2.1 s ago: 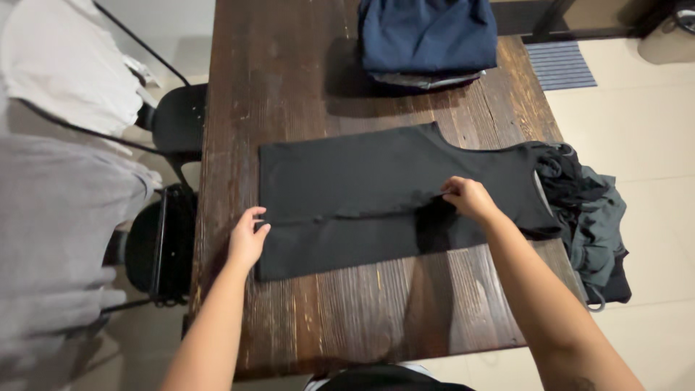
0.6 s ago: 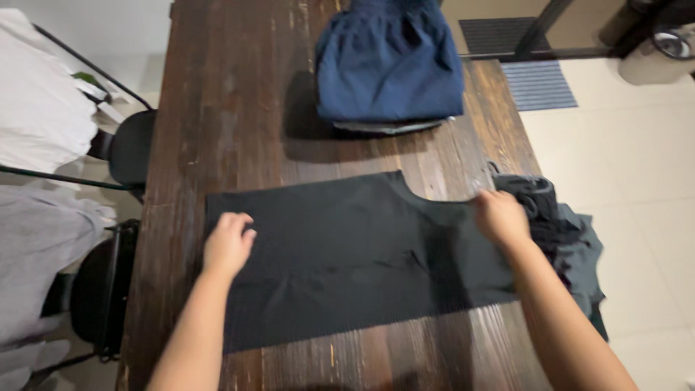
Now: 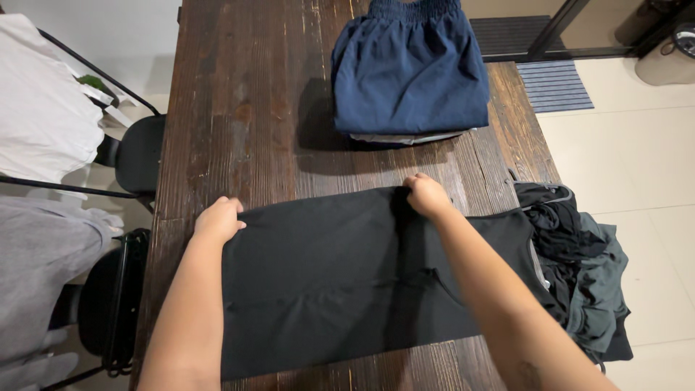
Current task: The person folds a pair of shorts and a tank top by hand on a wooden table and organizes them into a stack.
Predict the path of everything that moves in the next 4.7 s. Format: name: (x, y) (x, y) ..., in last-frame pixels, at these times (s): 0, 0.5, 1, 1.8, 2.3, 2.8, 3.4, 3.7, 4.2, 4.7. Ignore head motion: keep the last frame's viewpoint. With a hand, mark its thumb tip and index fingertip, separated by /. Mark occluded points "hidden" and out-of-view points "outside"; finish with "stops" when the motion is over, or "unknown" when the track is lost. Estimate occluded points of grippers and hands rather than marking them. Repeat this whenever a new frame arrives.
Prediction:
black tank top: (369, 277) (378, 300) (385, 309) (377, 301) (376, 301) (376, 300) (395, 299) (398, 303) stops
left hand: (243, 226)/(239, 211) (225, 302)/(229, 293) (232, 321)/(237, 313) (427, 277)/(425, 261) (425, 277)/(423, 260) (423, 276)/(422, 264) (418, 293)/(417, 284) (415, 301)/(416, 293) (422, 315)/(424, 298) (240, 323)/(240, 303)
right hand: (413, 192)/(407, 184) (441, 274)/(434, 266) (445, 289)/(439, 276) (504, 223)/(492, 211) (512, 215)/(509, 209) (518, 223)/(521, 216) (518, 226)/(521, 220) (524, 229)/(527, 222) (521, 238)/(520, 225) (437, 306)/(429, 295)

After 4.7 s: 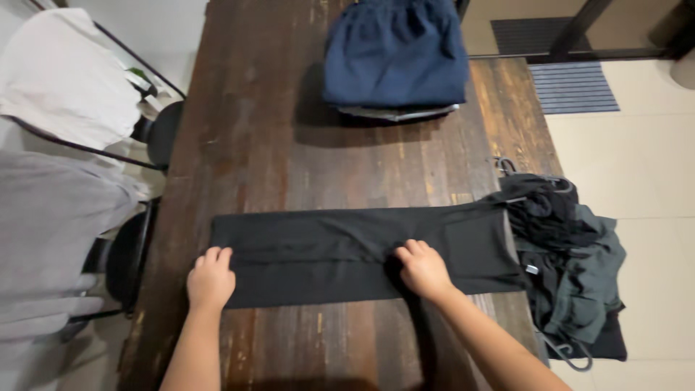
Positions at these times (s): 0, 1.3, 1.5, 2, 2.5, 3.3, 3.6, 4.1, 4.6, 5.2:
black tank top: (364, 255) (344, 251) (339, 256) (337, 252) (338, 253) (331, 253) (332, 252) (332, 256) (331, 252) (294, 246)
left hand: (226, 268)/(228, 251) (436, 255)/(441, 233) (467, 225)/(474, 206) (470, 227)/(480, 209) (488, 272)/(490, 236) (486, 271)/(495, 233) (486, 262)/(492, 219) (491, 248)/(498, 216) (420, 220)/(421, 195) (225, 226)/(247, 207)
right hand: (406, 267)/(398, 255) (487, 263)/(512, 256) (485, 270)/(509, 255) (491, 284)/(496, 269) (493, 273)/(504, 269) (491, 257)/(499, 241) (493, 223)/(490, 223) (488, 221)/(482, 221) (421, 206)/(420, 206) (249, 216)/(252, 219)

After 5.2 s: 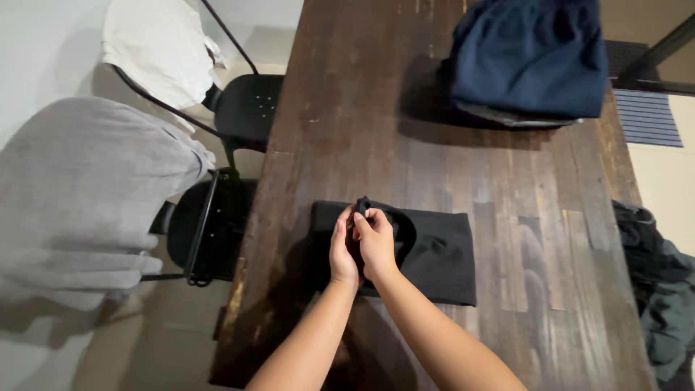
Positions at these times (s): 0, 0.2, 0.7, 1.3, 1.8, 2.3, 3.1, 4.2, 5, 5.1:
black tank top: (404, 252) (391, 253) (384, 256) (383, 259) (388, 256) (388, 254) (387, 257) (363, 79) (358, 78) (358, 88)
left hand: (339, 221)/(356, 205) (314, 221)/(332, 211) (348, 263)/(334, 222) (341, 250)/(327, 244) (336, 224)/(340, 208) (390, 294)/(384, 275) (331, 252)/(308, 252) (364, 25)/(370, 15) (353, 114)/(355, 112) (353, 125)/(354, 125)
right hand: (357, 214)/(359, 218) (333, 220)/(336, 218) (427, 229)/(427, 223) (414, 225)/(417, 219) (416, 216)/(422, 213) (407, 232)/(410, 210) (452, 248)/(477, 233) (374, 150)/(384, 132) (383, 141)/(380, 138) (382, 142)/(381, 139)

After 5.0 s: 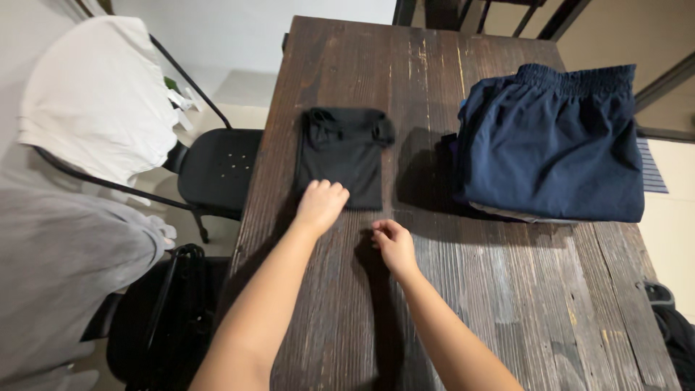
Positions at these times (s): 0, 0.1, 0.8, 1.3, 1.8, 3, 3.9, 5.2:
black tank top: (342, 160) (342, 174) (329, 262) (329, 257) (334, 239) (327, 202) (341, 146) (341, 146)
left hand: (338, 200)/(339, 199) (338, 218)/(340, 216) (322, 341)/(329, 328) (307, 263)/(291, 242) (310, 224)/(295, 213) (351, 226)/(345, 199) (351, 179)/(345, 153) (625, 356)/(620, 334)
right hand: (374, 231)/(370, 226) (375, 235)/(372, 230) (340, 197)/(325, 180) (349, 257)/(355, 230) (349, 233)/(357, 210) (329, 281)/(337, 248) (340, 228)/(364, 201) outside

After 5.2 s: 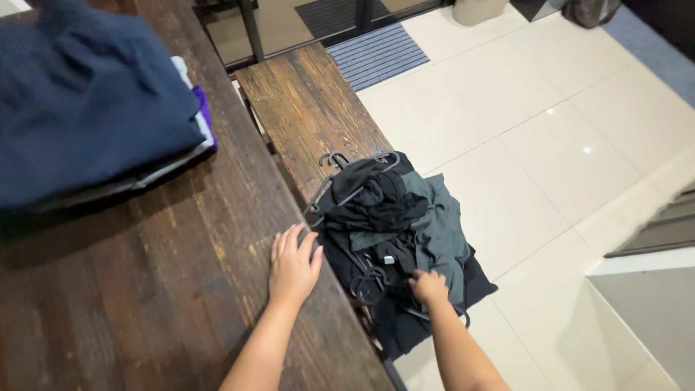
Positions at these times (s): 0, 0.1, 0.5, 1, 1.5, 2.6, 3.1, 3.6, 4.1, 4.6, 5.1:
gray-green shorts: (437, 234) (437, 234) (438, 236) (431, 219) (503, 175) outside outside hidden outside outside outside
left hand: (320, 248)/(312, 232) (316, 240)/(307, 221) (305, 219)/(298, 202) (310, 222)/(305, 208) (459, 226)/(417, 172) outside outside unknown
right hand: (409, 280)/(412, 270) (409, 282)/(412, 273) (437, 272)/(435, 268) (481, 195)/(472, 193) (561, 94)/(525, 66) (113, 244)/(85, 252) (118, 282)/(94, 254) outside (225, 271)/(233, 237) (261, 243)/(264, 231) (247, 245)/(247, 225)

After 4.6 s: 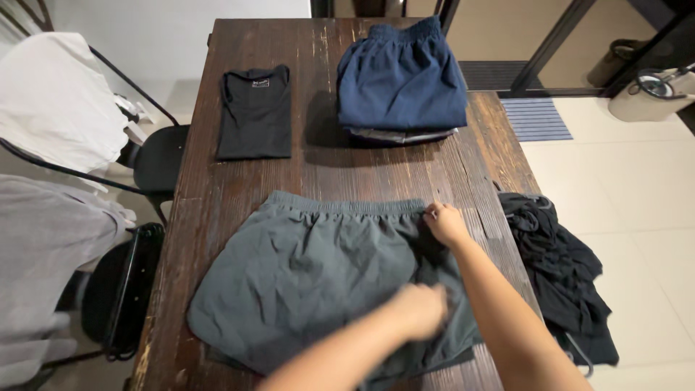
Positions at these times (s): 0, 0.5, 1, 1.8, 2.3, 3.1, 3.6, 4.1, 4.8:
gray-green shorts: (331, 282) (329, 288) (300, 277) (282, 277) (290, 285) (302, 285) (305, 288) (316, 295) (295, 298)
left hand: (434, 317)/(431, 309) (477, 330)/(490, 317) (271, 336)/(280, 325) (228, 293)/(205, 289) (235, 316)/(223, 304) (253, 338)/(243, 321) (252, 262)/(237, 245) (283, 220)/(272, 213) (265, 246)/(272, 236)
right hand: (426, 216)/(430, 209) (416, 213)/(418, 200) (336, 168)/(332, 171) (329, 304)/(318, 297) (349, 334)/(357, 303) (384, 328)/(373, 313) (369, 251)/(373, 236) (345, 240)/(361, 234) (325, 247)/(319, 213)

